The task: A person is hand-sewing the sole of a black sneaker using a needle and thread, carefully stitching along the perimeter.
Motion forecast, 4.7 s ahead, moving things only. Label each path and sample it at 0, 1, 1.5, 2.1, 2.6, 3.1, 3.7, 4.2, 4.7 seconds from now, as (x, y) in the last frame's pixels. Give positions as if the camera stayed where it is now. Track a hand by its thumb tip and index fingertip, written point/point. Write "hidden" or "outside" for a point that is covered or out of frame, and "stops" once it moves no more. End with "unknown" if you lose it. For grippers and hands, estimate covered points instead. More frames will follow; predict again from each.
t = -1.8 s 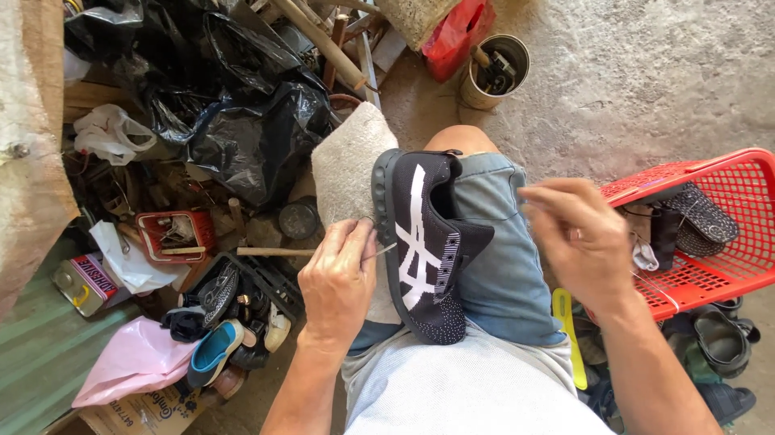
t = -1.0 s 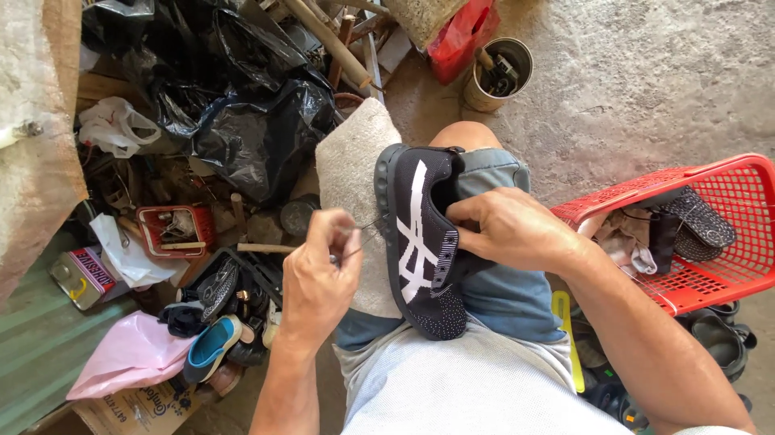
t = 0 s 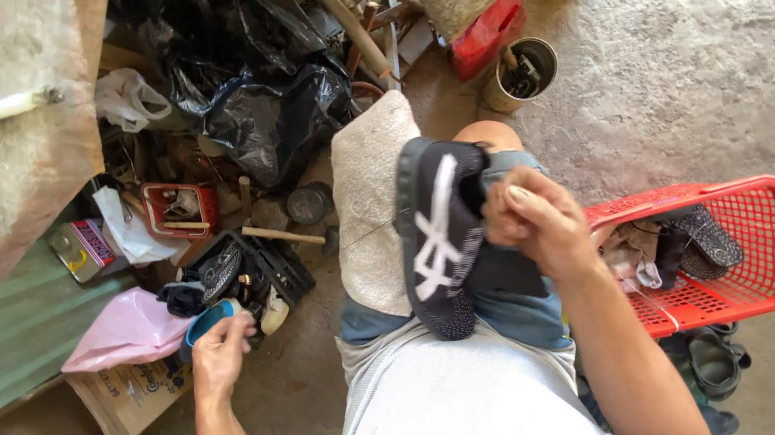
stitching awl needle: (378, 274) (395, 279) (416, 282) (354, 266) (401, 233) (257, 207) hidden hidden hidden
dark sewing thread: (367, 234) (360, 241) (366, 238) (385, 255) (404, 231) hidden hidden hidden hidden
left hand: (247, 315)/(258, 322) (406, 244)/(410, 239) (414, 243)/(412, 233) (379, 242)/(379, 229) (399, 218)/(400, 216) (323, 201)/(323, 196) (150, 214)/(167, 202) outside outside
right hand: (520, 192)/(518, 201) (509, 256)/(487, 253) (513, 289)/(498, 270) (494, 239)/(486, 196) (424, 247)/(432, 241) (425, 239)/(434, 230) (428, 237)/(432, 215) (431, 237)/(429, 215) (425, 232)/(432, 221)

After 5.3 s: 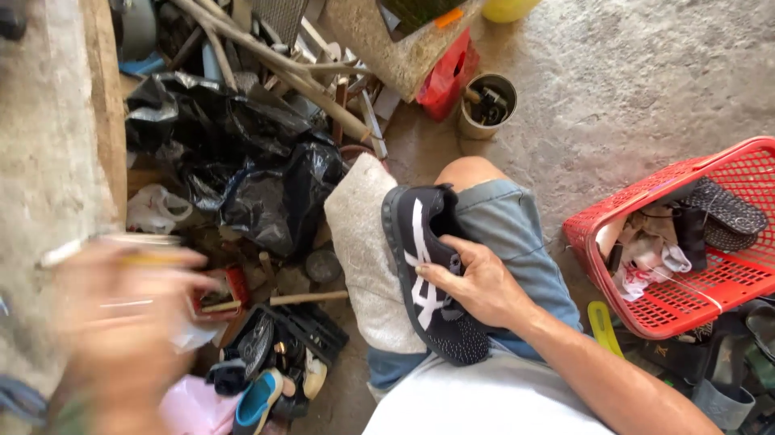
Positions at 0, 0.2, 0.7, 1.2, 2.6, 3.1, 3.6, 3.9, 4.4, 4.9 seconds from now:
stitching awl needle: (127, 303) hidden hidden hidden hidden (366, 331) (400, 299) (399, 296) (399, 288) (401, 276)
dark sewing thread: hidden hidden hidden (396, 257) (352, 293) (352, 293) (352, 293) (352, 293) (352, 293) hidden
small yellow-handled tool: (151, 257) (353, 279) (398, 263) (391, 263) hidden hidden hidden hidden hidden hidden
left hand: (187, 266)/(191, 244) (365, 271)/(370, 262) (386, 250)/(395, 283) (385, 257)/(389, 285) (212, 310)/(225, 284) (391, 309)/(395, 314) (390, 334)/(393, 303) (389, 331)/(392, 301) (383, 320)/(391, 295) (376, 305)/(398, 277)
right hand: (422, 265)/(423, 269) (425, 276)/(430, 279) (427, 281)/(435, 288) (427, 279)/(435, 288) (429, 292)/(430, 281) (436, 291)/(441, 283) (437, 287)/(442, 285) (437, 287)/(441, 284) (435, 288)/(440, 292) (427, 294)/(443, 308)

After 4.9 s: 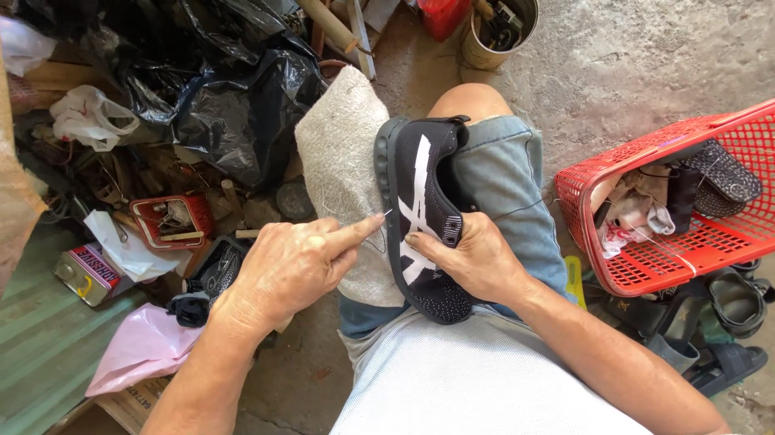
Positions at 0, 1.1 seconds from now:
black sneaker with white stripes: (423, 220) (426, 237)
left hand: (350, 248)/(379, 217) (367, 234)/(368, 230)
right hand: (410, 239)/(426, 255) (607, 162)/(599, 155)

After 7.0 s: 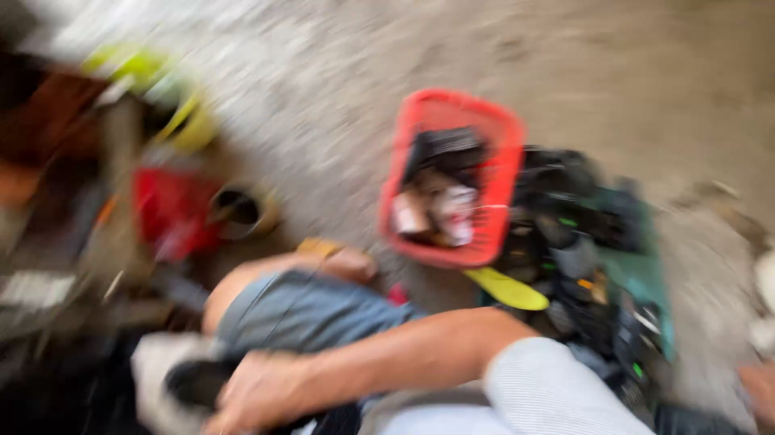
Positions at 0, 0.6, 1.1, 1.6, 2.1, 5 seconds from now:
black sneaker with white stripes: (230, 393) outside outside outside outside hidden
left hand: (259, 411)/(247, 424) outside outside outside outside unknown
right hand: (227, 425)/(227, 415) (216, 427)/(202, 407) outside outside outside unknown

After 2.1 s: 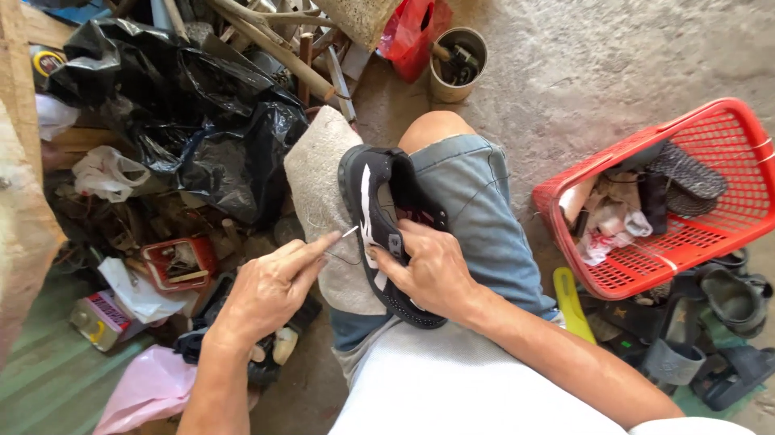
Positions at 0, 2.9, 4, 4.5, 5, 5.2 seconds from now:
black sneaker with white stripes: (390, 234) hidden hidden (380, 167) (388, 230) (388, 230)

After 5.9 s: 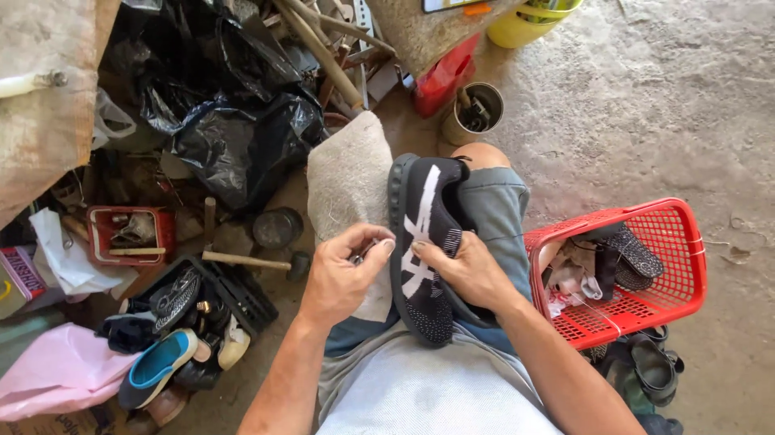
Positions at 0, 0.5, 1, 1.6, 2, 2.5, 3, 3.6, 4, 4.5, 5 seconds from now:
stitching awl needle: (357, 257) (361, 253) (351, 250) (367, 253) (372, 286) (353, 297) (371, 296) (392, 296) (396, 266) hidden hidden
dark sewing thread: hidden (382, 218) (374, 238) (372, 222) (356, 251) (362, 255) (375, 246) (360, 246) (362, 237) (346, 259) (357, 243)
left hand: (390, 244)/(395, 240) (382, 242)/(385, 230) (368, 232)/(377, 222) (387, 244)/(384, 244) (398, 273)/(396, 289) (372, 273)/(359, 304) (388, 272)/(380, 280) (383, 274)/(379, 260) (387, 249)/(388, 233) (172, 335)/(175, 338) (274, 266)/(276, 258)
right hand: (417, 248)/(409, 251) (408, 246)/(403, 240) (409, 245)/(406, 247) (407, 244)/(407, 248) (395, 238)/(415, 228) (398, 226)/(406, 236) (417, 228)/(411, 231) (411, 218)/(424, 245) (415, 219)/(421, 244) (444, 244)/(457, 259) (580, 247)/(563, 261)

